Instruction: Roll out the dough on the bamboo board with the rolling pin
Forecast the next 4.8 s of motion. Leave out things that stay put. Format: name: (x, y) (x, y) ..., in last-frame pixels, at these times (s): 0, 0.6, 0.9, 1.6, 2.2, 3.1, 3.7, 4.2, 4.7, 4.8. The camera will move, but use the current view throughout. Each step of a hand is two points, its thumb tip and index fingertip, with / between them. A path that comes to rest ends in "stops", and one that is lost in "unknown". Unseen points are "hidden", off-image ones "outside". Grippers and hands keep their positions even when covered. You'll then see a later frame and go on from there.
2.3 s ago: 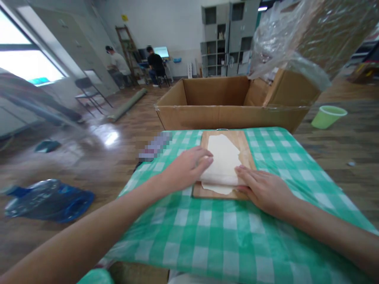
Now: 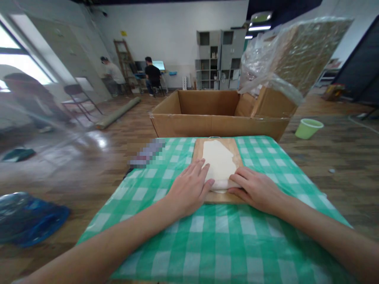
wooden rolling pin: (220, 185) (222, 179) (222, 168) (227, 187) (223, 169) (225, 177) (219, 161) (218, 157) (223, 170) (221, 179)
left hand: (213, 182)/(211, 167) (218, 169)/(209, 159) (216, 159)/(214, 152) (225, 197)/(217, 172) (220, 157)/(209, 146) (223, 174)/(215, 158) (217, 147)/(209, 144) (214, 144)/(212, 142) (222, 167)/(214, 151) (224, 178)/(216, 160)
right hand: (230, 189)/(234, 188) (232, 170)/(230, 162) (230, 156)/(226, 153) (239, 191)/(239, 171) (231, 159)/(228, 150) (234, 175)/(234, 158) (224, 144)/(222, 140) (223, 139)/(220, 134) (225, 165)/(230, 153) (225, 173)/(231, 157)

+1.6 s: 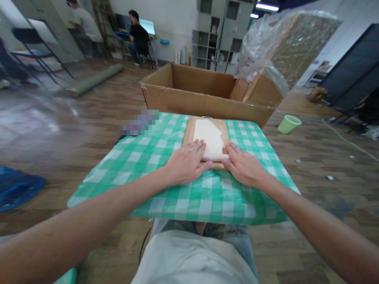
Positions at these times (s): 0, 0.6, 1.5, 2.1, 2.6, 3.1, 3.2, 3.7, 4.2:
wooden rolling pin: (213, 157) (212, 144) (212, 149) (209, 138) (208, 135) (211, 144) (209, 151) (209, 155) (210, 151)
left hand: (211, 163)/(206, 145) (210, 132)/(201, 123) (211, 146)/(206, 134) (209, 124)/(201, 122) (205, 122)/(204, 121) (211, 141)/(205, 128) (212, 150)/(206, 135) (197, 149)/(197, 143) (198, 129)/(191, 132)
right hand: (223, 159)/(225, 146) (219, 135)/(218, 129) (220, 148)/(222, 136) (215, 122)/(213, 120) (215, 119)/(212, 114) (213, 139)/(219, 131) (213, 145)/(220, 134) (221, 162)/(221, 150) (226, 157)/(223, 152)

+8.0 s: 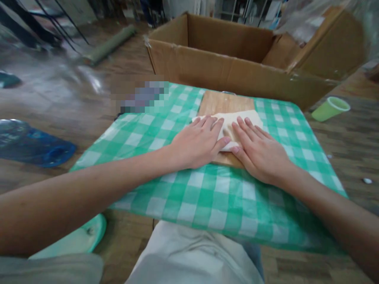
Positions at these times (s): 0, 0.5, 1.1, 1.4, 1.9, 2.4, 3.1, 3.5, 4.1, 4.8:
wooden rolling pin: (231, 146) (227, 154) (230, 131) (235, 140) (230, 150) (218, 137) (211, 113) (209, 117) stops
left hand: (228, 143)/(226, 127) (231, 162)/(225, 136) (233, 128)/(227, 113) (246, 157)/(240, 127) (242, 123)/(242, 127) (205, 122)/(197, 123) (194, 100)/(192, 116) (194, 108)/(189, 120) (205, 108)/(202, 103) (201, 107)/(200, 102)
right hand: (232, 151)/(231, 127) (233, 169)/(234, 139) (234, 113)/(229, 105) (243, 131)/(238, 117) (249, 155)/(244, 138) (245, 142)/(242, 141) (214, 102)/(213, 97) (216, 106)/(215, 101) (213, 106)/(212, 99) (211, 104)/(212, 98)

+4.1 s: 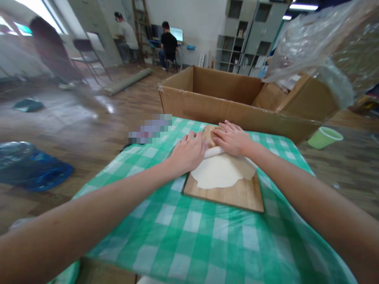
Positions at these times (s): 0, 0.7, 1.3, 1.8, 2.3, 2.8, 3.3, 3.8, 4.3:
wooden rolling pin: (211, 152) (209, 150) (215, 157) (225, 152) (216, 148) (215, 141) (215, 145) (219, 152) (219, 146)
left hand: (207, 142)/(204, 136) (203, 140)/(202, 135) (198, 155)/(192, 161) (212, 143)/(207, 148) (213, 137)/(211, 141) (212, 130)/(211, 129) (216, 137)/(213, 130) (214, 146)/(211, 134) (221, 135)/(219, 132)
right hand: (214, 139)/(213, 132) (212, 137)/(213, 130) (225, 156)/(224, 148) (241, 161)/(240, 157) (221, 150)/(220, 144) (218, 133)/(218, 125) (219, 139)/(222, 130) (218, 162)/(227, 142) (225, 145)/(228, 135)

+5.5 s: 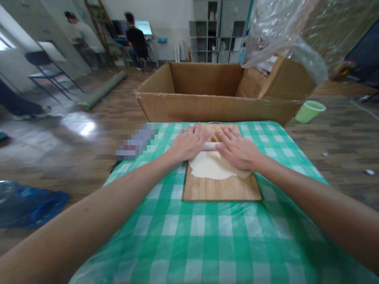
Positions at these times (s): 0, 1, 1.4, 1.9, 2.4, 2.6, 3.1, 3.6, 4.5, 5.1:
wooden rolling pin: (211, 146) (209, 137) (224, 120) (248, 119) (203, 144) (208, 141) (208, 136) (209, 146) (213, 139) (213, 136)
flat sheet of dough: (218, 163) (218, 163) (220, 158) (219, 156) (210, 156) stops
left hand: (207, 137)/(206, 130) (184, 109)/(184, 107) (198, 143)/(194, 142) (201, 144)/(198, 144) (181, 132)/(183, 136) (202, 137)/(202, 134) (205, 127)/(201, 123) (206, 157)/(202, 140) (207, 136)/(202, 128) (207, 133)/(202, 123)
right hand: (216, 146)/(217, 133) (212, 141)/(211, 132) (231, 127)/(231, 128) (253, 131)/(255, 135) (214, 146)/(215, 144) (209, 145)/(209, 138) (208, 129)/(208, 125) (211, 155)/(210, 138) (216, 129)/(215, 124) unknown

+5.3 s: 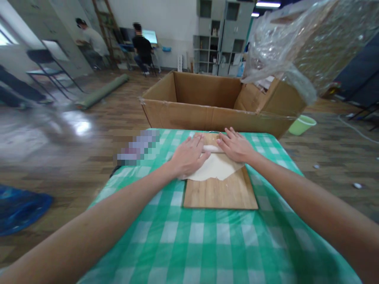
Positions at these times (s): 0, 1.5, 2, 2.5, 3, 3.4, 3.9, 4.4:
wooden rolling pin: (211, 148) (217, 148) (217, 152) (221, 142) (220, 146) (216, 153) (209, 146) (210, 149)
left hand: (209, 152)/(204, 138) (215, 145)/(208, 134) (214, 158)/(207, 141) (217, 137)/(214, 133) (218, 143)/(212, 135) (203, 149)/(201, 150) (200, 135)/(197, 129) (204, 139)/(196, 127)
right hand: (218, 142)/(219, 136) (224, 144)/(224, 136) (223, 156)/(226, 143) (227, 133)/(222, 130) (226, 142)/(225, 134) (227, 158)/(222, 144) (219, 140)/(215, 134) (220, 144)/(219, 135)

